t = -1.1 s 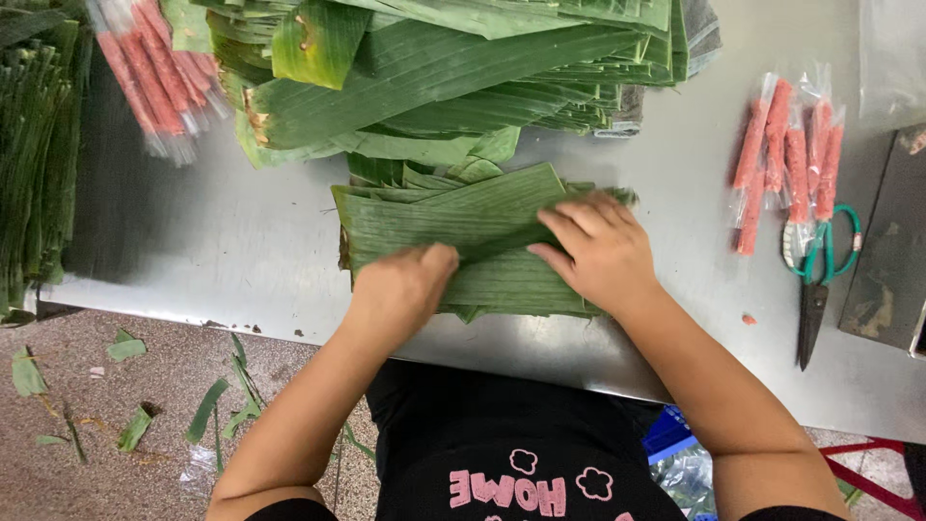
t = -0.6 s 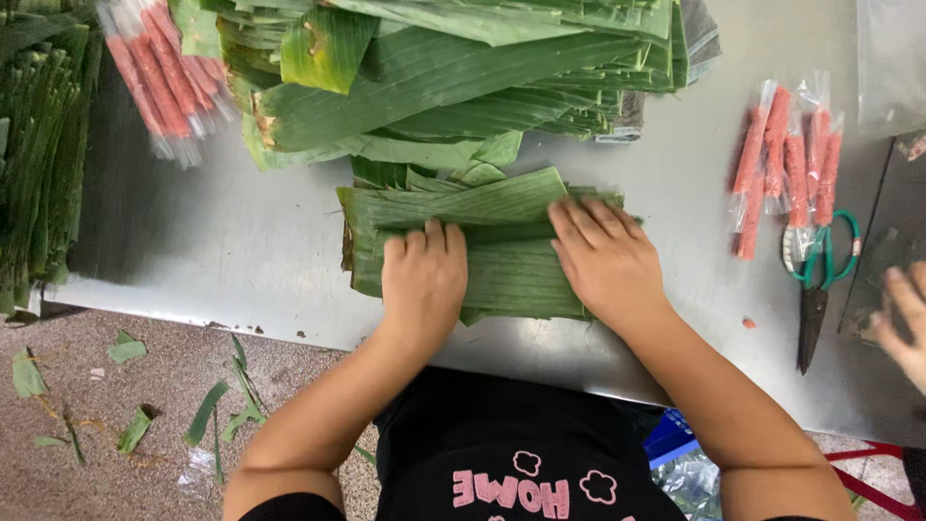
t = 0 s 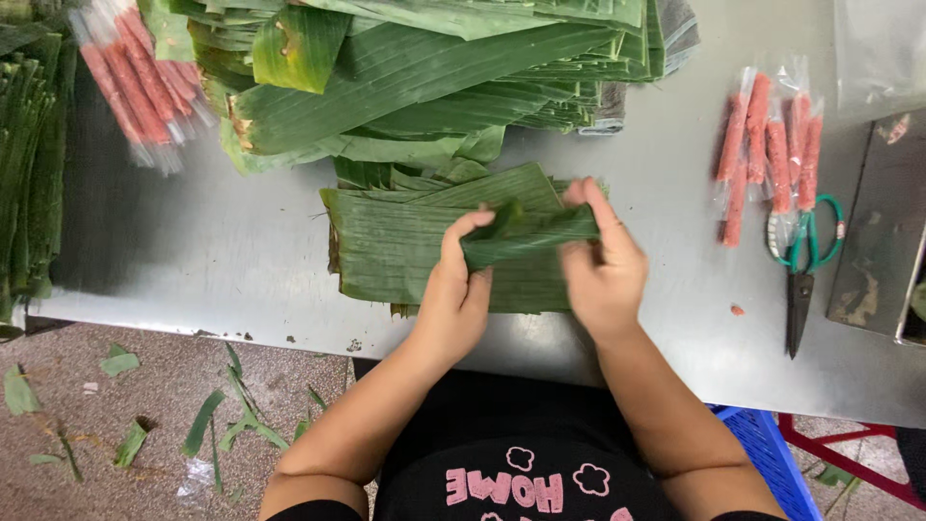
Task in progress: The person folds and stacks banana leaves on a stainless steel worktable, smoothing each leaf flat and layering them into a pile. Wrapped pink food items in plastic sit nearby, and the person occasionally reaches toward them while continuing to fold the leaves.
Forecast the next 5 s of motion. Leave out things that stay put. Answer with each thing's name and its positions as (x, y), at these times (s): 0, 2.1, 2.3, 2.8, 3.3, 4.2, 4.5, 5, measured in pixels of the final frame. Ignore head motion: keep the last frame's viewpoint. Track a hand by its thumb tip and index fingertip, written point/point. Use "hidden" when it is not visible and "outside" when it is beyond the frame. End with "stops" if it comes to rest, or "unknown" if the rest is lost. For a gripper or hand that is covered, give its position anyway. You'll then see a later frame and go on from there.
banana leaf wrapper: hidden (448, 227) (525, 196) (492, 235) (448, 247) (430, 223) (448, 259) (485, 277)
torn banana leaf piece: hidden hidden hidden hidden (655, 174) (563, 274) (572, 245) (574, 233)
plastic-wrapped pink meat stick: (735, 203) (735, 203) (735, 203) (735, 203) (756, 198) (787, 192) hidden hidden
left hand: (493, 267)/(485, 213) (433, 283)/(437, 262) (449, 279)/(459, 262) (402, 308)/(422, 273) (539, 322)/(514, 219) (446, 291)/(453, 274) (488, 322)/(495, 303) (464, 323)/(477, 298)
right hand: (569, 236)/(586, 188) outside/(915, 258) (850, 254)/(867, 251) (554, 268)/(550, 268) (664, 234)/(696, 191) (792, 245)/(809, 245) (543, 330)/(540, 299) (537, 308)/(523, 284)

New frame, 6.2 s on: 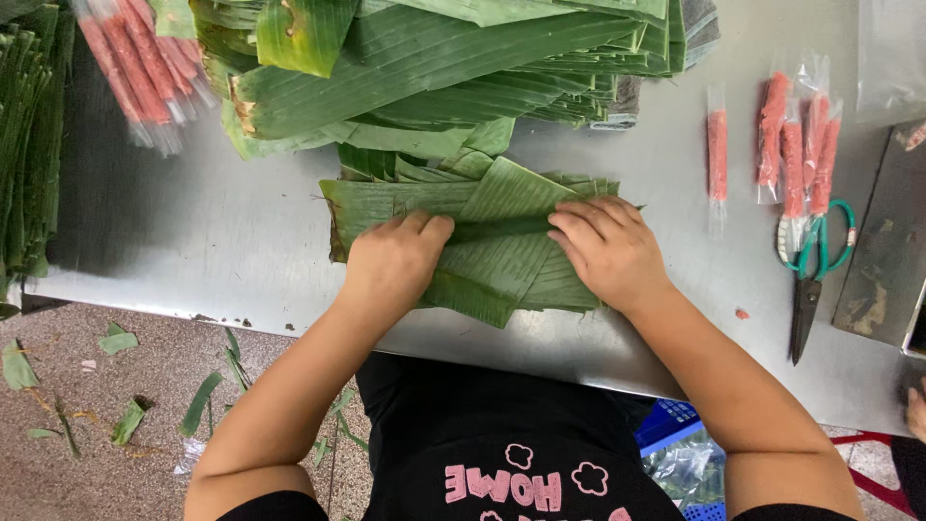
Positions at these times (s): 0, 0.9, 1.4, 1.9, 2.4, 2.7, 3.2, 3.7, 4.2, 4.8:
banana leaf wrapper: (501, 227) (552, 219) (570, 254) hidden hidden hidden hidden hidden hidden hidden
banana leaf wrapper: (499, 253) (499, 253) (499, 253) (509, 231) (490, 227) (468, 273) (427, 231) (411, 227) (427, 230) (485, 254)
plastic-wrapped pink meat stick: (718, 155) (718, 155) (718, 155) (718, 155) (718, 155) (718, 155) (719, 148) (486, 262) (468, 261) hidden
left hand: (440, 248)/(440, 235) (494, 262)/(480, 193) (519, 285)/(535, 243) (467, 310)/(496, 252) (460, 314)/(446, 290) (459, 338)/(460, 308) (455, 295)/(476, 271) (462, 309)/(468, 284) (432, 304)/(451, 281) (471, 282)/(482, 255)
right hand: (553, 233)/(552, 213) (621, 201)/(617, 157) (621, 237)/(613, 200) (907, 277)/outside (628, 263)/(641, 234) (512, 334)/(490, 318) (704, 180)/(733, 152) (525, 279)/(524, 264) (498, 280)/(489, 259) (504, 297)/(499, 274)

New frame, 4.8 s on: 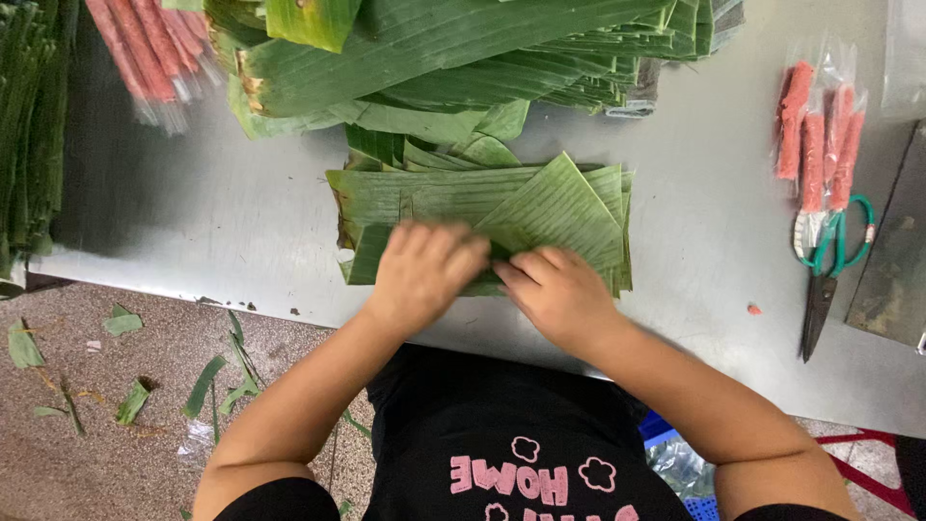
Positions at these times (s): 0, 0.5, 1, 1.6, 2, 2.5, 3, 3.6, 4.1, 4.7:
banana leaf wrapper: (492, 243) (491, 242) (488, 237) (497, 238) (496, 226) (512, 207) (561, 229) outside hidden hidden
banana leaf sheet: (456, 200) (456, 200) (456, 200) (456, 200) (456, 200) (456, 200) (456, 200) (456, 200) (502, 230) (431, 198)
left hand: (477, 271)/(489, 244) (434, 270)/(443, 248) (431, 260)/(437, 244) (449, 266)/(450, 251) (434, 245)/(445, 229) (471, 224)/(455, 182) (517, 237)/(514, 190) (499, 300)/(512, 238) (464, 298)/(475, 264) (444, 266)/(440, 231)
right hand: (510, 287)/(505, 264) (532, 265)/(525, 247) (523, 242)/(526, 212) (541, 241)/(542, 223) (556, 229)/(551, 204) (583, 207)/(582, 163) (620, 221)/(627, 178) outside unknown

